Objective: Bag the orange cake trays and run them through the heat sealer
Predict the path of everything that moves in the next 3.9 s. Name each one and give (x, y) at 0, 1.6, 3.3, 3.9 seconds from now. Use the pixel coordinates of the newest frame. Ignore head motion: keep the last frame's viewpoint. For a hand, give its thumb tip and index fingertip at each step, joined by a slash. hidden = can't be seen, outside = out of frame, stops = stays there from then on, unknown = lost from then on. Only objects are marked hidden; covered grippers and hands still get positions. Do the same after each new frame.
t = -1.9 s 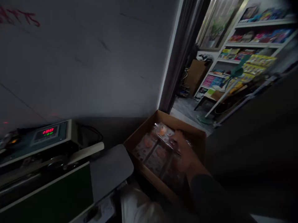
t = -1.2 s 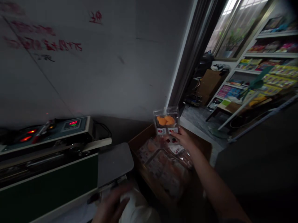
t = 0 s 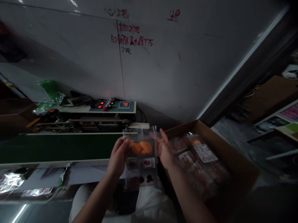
bagged orange cake tray: (141, 159) (131, 144) hidden (50, 146)
bagged orange cake tray: hidden hidden (208, 137) (154, 150)
left hand: (131, 140)/(128, 138) (127, 130)/(125, 130) unknown
right hand: (161, 137)/(159, 129) (144, 132)/(145, 129) (212, 140)/(213, 140) (164, 134)/(161, 133)

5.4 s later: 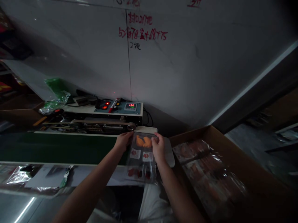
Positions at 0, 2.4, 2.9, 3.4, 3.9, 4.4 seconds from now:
bagged orange cake tray: (142, 156) (119, 157) (122, 145) stops
bagged orange cake tray: hidden hidden (185, 150) (197, 148) (171, 163) (146, 160)
right hand: (154, 138)/(154, 134) (136, 136)/(138, 135) unknown

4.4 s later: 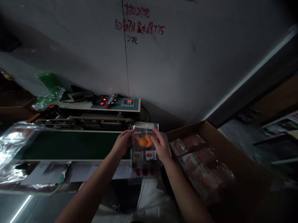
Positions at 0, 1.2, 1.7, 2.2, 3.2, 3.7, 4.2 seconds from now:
bagged orange cake tray: (144, 153) (121, 149) (122, 140) (122, 140) (122, 140) hidden hidden
bagged orange cake tray: hidden hidden (189, 161) (179, 159) (143, 152) (146, 155) (141, 149)
left hand: (135, 130)/(134, 132) (115, 129)/(113, 130) unknown
right hand: (152, 137)/(154, 127) (133, 132)/(137, 129) (193, 146)/(193, 146) unknown

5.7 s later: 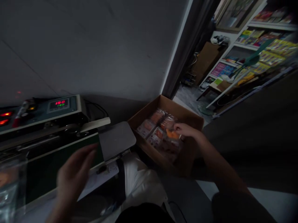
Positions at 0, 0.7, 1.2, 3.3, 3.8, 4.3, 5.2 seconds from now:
bagged orange cake tray: (171, 139) (78, 166) (87, 163) (10, 184) stops
bagged orange cake tray: hidden hidden (156, 137) (156, 137) (159, 131) (118, 148) (101, 161)
left hand: (107, 150)/(106, 142) (92, 138)/(92, 137) (84, 135)/(82, 139) unknown
right hand: (173, 127)/(176, 129) (118, 120)/(118, 112) (110, 131)/(112, 123) (150, 121)/(150, 122) (163, 121)/(165, 122) (133, 130)/(137, 118) (114, 134)/(115, 122)

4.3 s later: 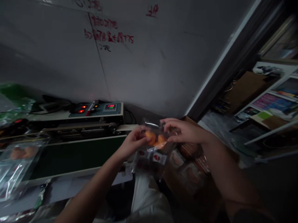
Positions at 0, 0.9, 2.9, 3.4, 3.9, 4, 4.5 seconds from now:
bagged orange cake tray: (152, 150) (133, 157) hidden outside stops
bagged orange cake tray: hidden hidden (174, 158) (181, 125) (137, 152) (133, 156) (131, 155)
left hand: (153, 139)/(152, 132) (121, 136)/(121, 137) unknown
right hand: (167, 139)/(171, 131) (143, 139)/(145, 129) unknown

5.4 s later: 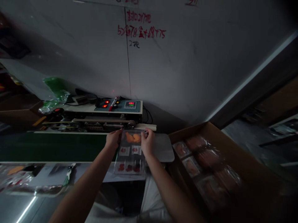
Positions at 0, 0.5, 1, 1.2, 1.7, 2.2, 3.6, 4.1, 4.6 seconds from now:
bagged orange cake tray: (130, 152) (93, 144) (93, 144) (93, 144) (93, 144) (93, 144) hidden hidden hidden
bagged orange cake tray: (181, 149) (181, 148) (187, 146) (212, 134) (152, 155) (148, 156) (102, 154) stops
right hand: (144, 133)/(146, 129) (186, 139)/(186, 139) (197, 140)/(197, 143) (227, 134)/(227, 136) (167, 138)/(168, 128) (159, 138)/(159, 131) unknown

